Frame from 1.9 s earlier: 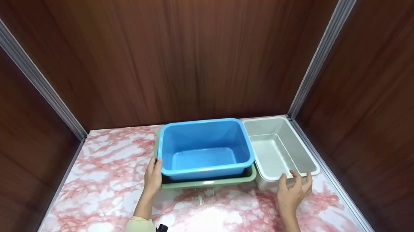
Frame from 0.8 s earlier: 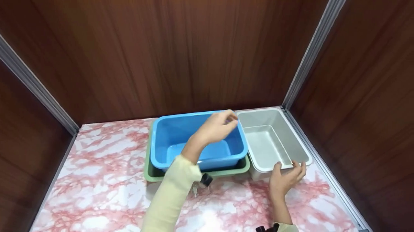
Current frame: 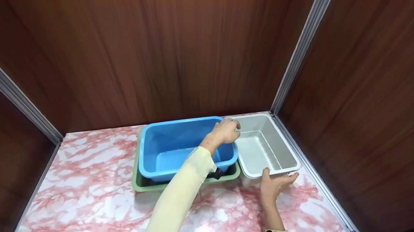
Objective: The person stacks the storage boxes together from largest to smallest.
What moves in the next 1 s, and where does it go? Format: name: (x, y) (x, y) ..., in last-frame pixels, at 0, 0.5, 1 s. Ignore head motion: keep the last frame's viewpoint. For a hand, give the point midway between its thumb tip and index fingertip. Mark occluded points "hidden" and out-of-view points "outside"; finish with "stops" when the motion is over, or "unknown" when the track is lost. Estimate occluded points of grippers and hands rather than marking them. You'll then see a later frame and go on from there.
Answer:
left hand: (242, 128) (247, 126) (248, 122)

